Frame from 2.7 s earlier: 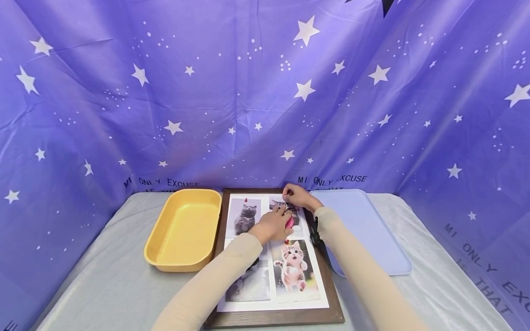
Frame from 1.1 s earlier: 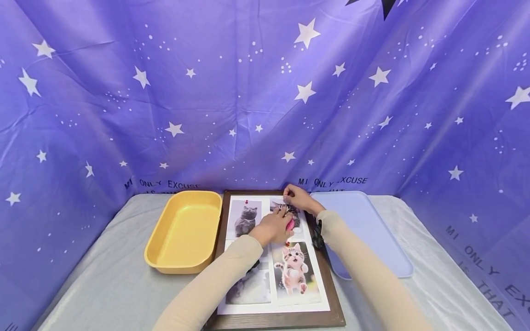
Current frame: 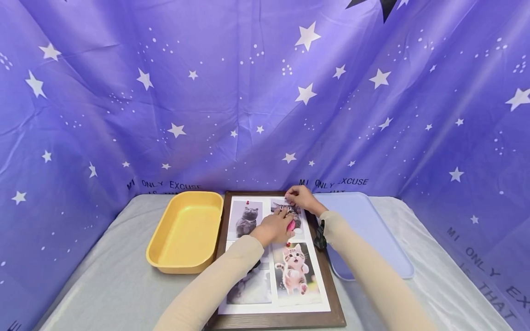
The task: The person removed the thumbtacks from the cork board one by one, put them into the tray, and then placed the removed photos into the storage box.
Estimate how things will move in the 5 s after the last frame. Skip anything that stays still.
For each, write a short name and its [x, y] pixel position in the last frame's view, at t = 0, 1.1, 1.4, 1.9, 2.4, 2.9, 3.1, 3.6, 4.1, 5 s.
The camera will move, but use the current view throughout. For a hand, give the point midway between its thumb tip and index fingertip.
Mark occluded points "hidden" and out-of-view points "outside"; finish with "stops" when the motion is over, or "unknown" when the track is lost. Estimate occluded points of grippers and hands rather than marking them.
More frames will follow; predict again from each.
red thumbtack: [287, 199] [293, 194] [297, 193] [311, 192] [322, 191] [332, 196] [334, 197] [336, 204] [336, 206] [333, 206]
right hand: [290, 198] [298, 192] [302, 192] [316, 191] [327, 190] [337, 195] [340, 196] [341, 202] stops

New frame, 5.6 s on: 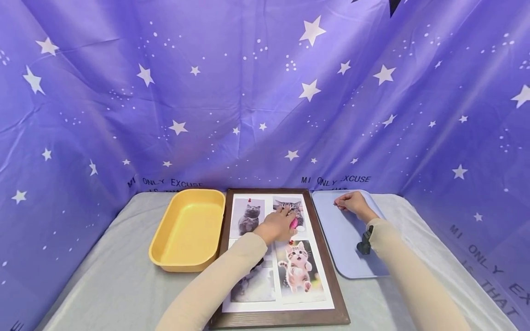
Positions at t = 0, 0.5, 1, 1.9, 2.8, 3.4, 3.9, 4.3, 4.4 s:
right hand: [340, 203] [341, 204] [340, 204] [340, 204] [322, 185] [304, 189] [300, 192] stops

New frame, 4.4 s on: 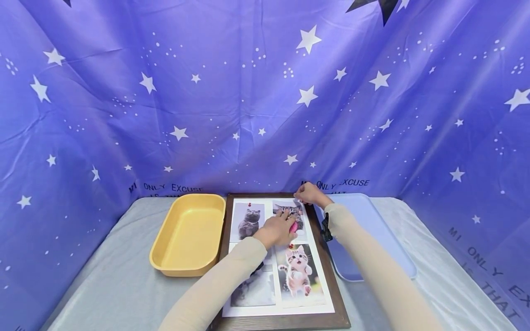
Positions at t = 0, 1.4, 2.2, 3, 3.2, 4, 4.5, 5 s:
right hand: [299, 197] [299, 199] [306, 212] stops

